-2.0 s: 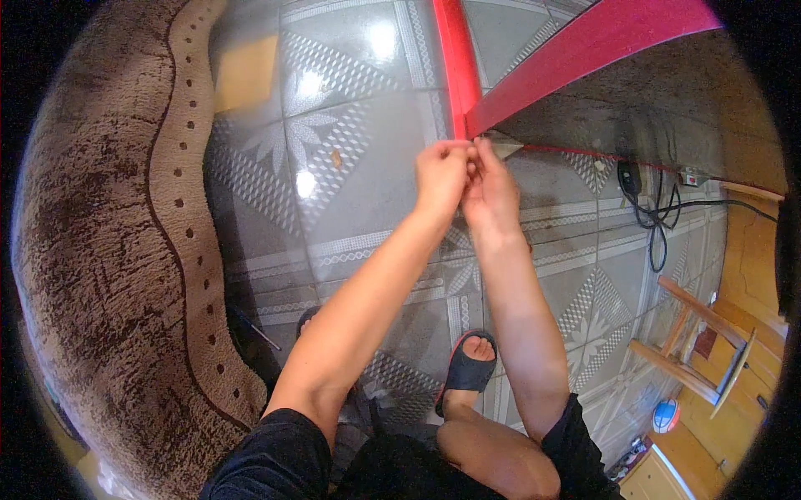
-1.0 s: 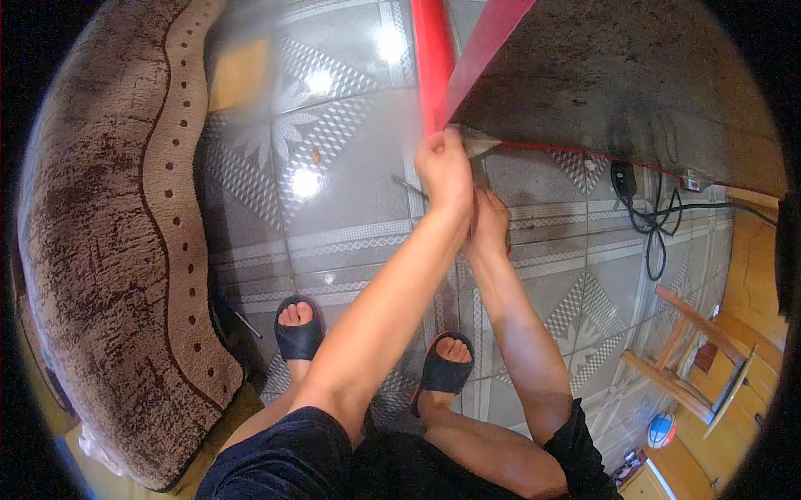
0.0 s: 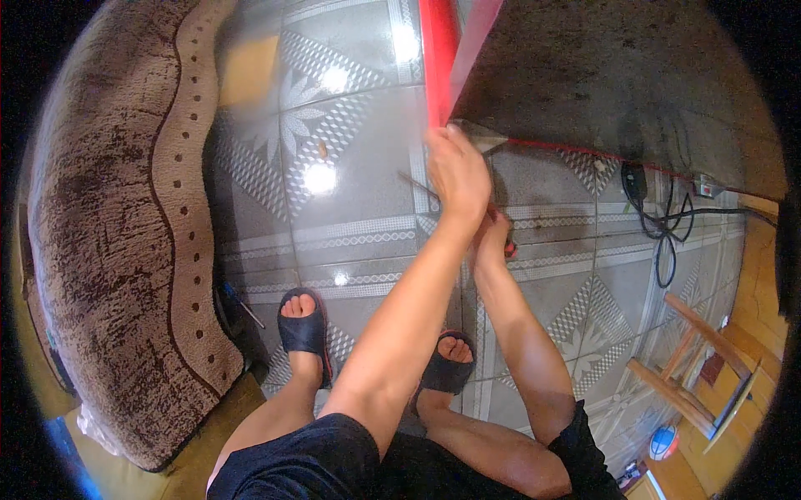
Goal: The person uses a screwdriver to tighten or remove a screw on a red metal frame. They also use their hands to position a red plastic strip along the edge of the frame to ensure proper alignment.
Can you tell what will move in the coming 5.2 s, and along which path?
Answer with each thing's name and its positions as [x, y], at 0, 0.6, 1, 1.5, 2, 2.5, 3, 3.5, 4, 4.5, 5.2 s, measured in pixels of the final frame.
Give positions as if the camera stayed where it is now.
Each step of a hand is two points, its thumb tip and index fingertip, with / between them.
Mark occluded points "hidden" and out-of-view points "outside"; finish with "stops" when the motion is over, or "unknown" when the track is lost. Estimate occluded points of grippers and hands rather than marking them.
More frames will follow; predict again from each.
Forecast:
red and black screwdriver: [429, 194] [459, 212] [443, 208] [431, 199] [420, 196] [507, 237] [498, 218] [492, 220] [474, 227] [469, 225] [464, 223]
left hand: [451, 126]/[442, 133] [449, 127]/[447, 131] [445, 126]/[444, 132] [449, 124]/[451, 129] [442, 127]/[443, 134] [440, 124]/[439, 134] [441, 122]/[441, 133] [439, 126]/[441, 135] [446, 142]/[450, 144] [446, 144]/[449, 144] [451, 151]/[456, 157]
right hand: [477, 197]/[471, 201] [466, 210]/[462, 215] [487, 203]/[463, 203] [482, 208]/[463, 204] [460, 225]/[469, 211] [506, 250]/[511, 232] [499, 225]/[495, 208] [494, 230]/[486, 210] [475, 236]/[469, 214] [473, 234]/[463, 214] [478, 229]/[450, 220]

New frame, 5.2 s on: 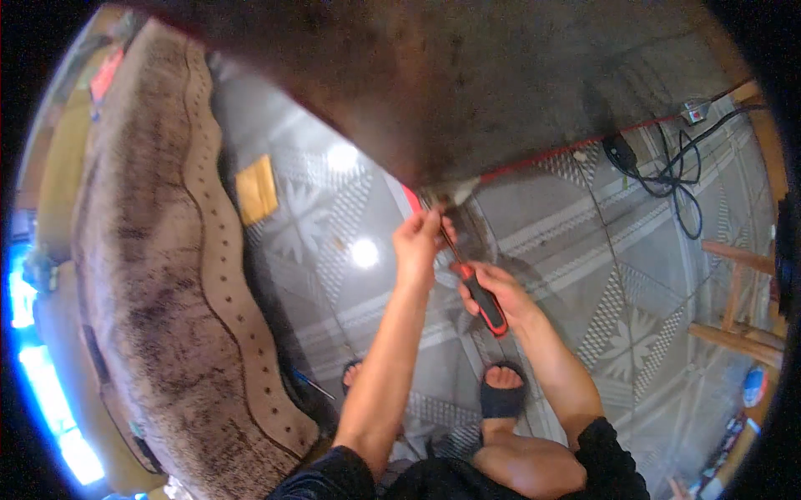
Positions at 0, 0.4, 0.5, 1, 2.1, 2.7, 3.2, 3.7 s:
red and black screwdriver: [464, 270] [461, 272] [460, 270] [461, 269] [457, 271] [455, 265] [446, 276] [449, 269]
left hand: [434, 212]/[442, 215] [429, 212]/[437, 212] [429, 213]/[437, 212] [427, 216]/[436, 217] [395, 191]/[404, 196] [395, 185]/[404, 190] [399, 194]/[405, 201] [403, 199]/[407, 193]
right hand: [480, 269]/[457, 269] [494, 296]/[468, 319] [499, 294]/[474, 316] [493, 299]/[479, 309] [470, 307]/[481, 287] [465, 300]/[465, 279] [465, 301]/[454, 303] [471, 293]/[460, 303]

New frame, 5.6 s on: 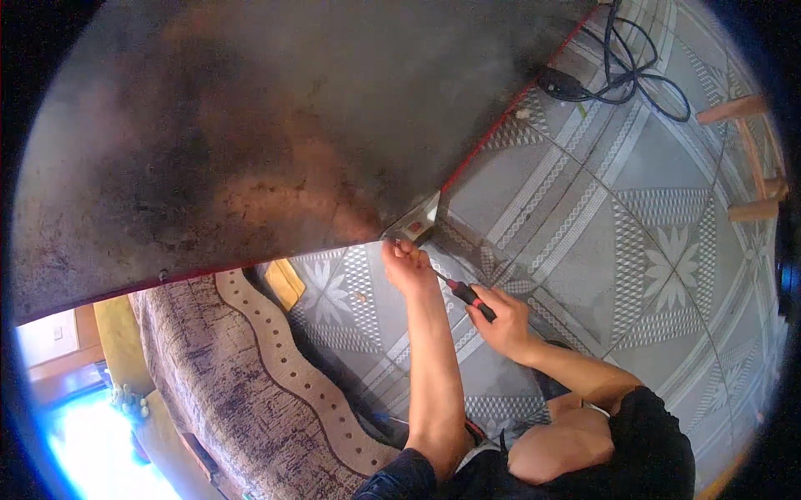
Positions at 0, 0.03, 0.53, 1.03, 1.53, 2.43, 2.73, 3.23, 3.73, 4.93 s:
left hand: [387, 237]/[397, 245] [387, 237]/[396, 244] [391, 244]/[398, 245] [399, 242]/[407, 239] [391, 236]/[406, 238] [388, 240]/[395, 258] [389, 238]/[400, 258] [387, 238]/[400, 257] [389, 237]/[402, 258] [401, 239]/[413, 231]
right hand: [473, 307]/[479, 287] [472, 308]/[478, 288] [482, 299]/[479, 313] [484, 290]/[467, 306] [484, 289]/[465, 313] [472, 311]/[474, 319] [479, 307]/[493, 298] [493, 288]/[476, 306] [482, 308]/[487, 280] [488, 300]/[473, 307]

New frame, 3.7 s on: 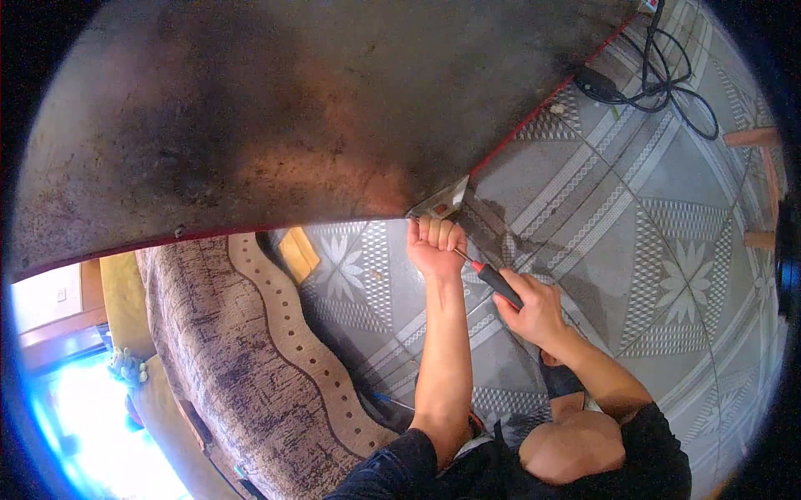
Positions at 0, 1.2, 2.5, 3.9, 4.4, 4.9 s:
red and black screwdriver: [478, 266] [476, 273] [470, 283] [476, 271] stops
left hand: [411, 217]/[422, 239] [423, 220]/[436, 213] [406, 229]/[414, 251] [413, 217]/[429, 225] [414, 216]/[423, 240] [415, 217]/[422, 240]
right hand: [499, 297]/[506, 269] [504, 291]/[489, 296] [495, 304]/[490, 296] [507, 282]/[484, 299] [495, 294]/[496, 301] [502, 290]/[494, 302]

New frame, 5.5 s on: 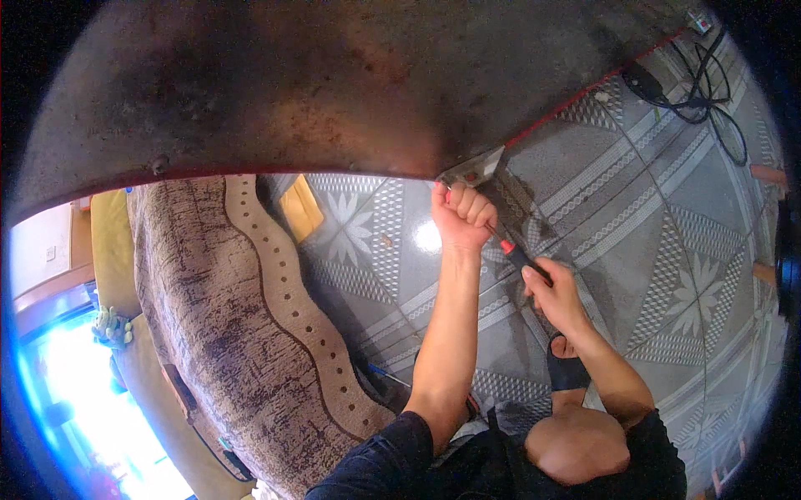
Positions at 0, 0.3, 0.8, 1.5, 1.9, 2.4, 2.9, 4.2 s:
red and black screwdriver: [507, 246] [511, 259] [527, 256] [518, 270] [518, 271] [530, 272] stops
left hand: [443, 181]/[449, 208] [446, 195]/[456, 226] [444, 178]/[448, 185] [440, 176]/[446, 185] [444, 179]/[449, 186] [445, 175]/[454, 178] stops
right hand: [527, 269]/[525, 276] [535, 279]/[544, 272] [541, 279]/[547, 276] [542, 288]/[549, 270] [540, 287]/[546, 271] [541, 283]/[546, 268] stops

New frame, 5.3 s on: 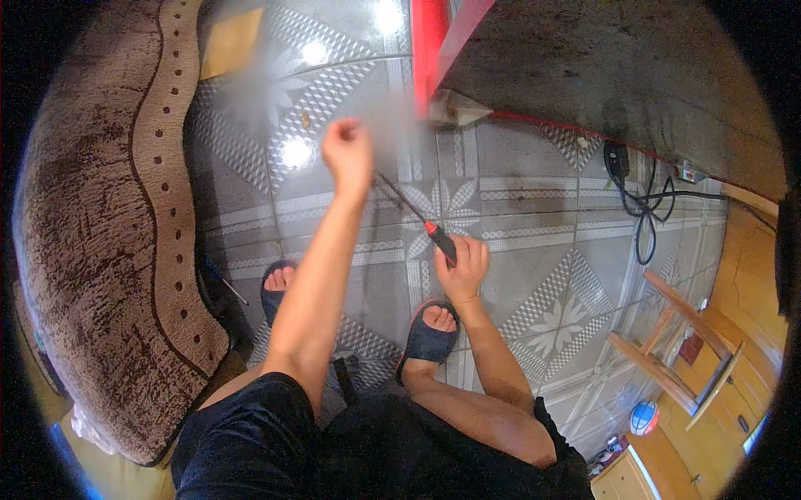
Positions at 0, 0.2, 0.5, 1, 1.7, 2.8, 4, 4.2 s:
left hand: [365, 127]/[362, 125] [322, 129]/[319, 128] [357, 162]/[343, 154] [326, 193]/[317, 186] [35, 322]/[49, 331] [43, 321]/[44, 321] unknown

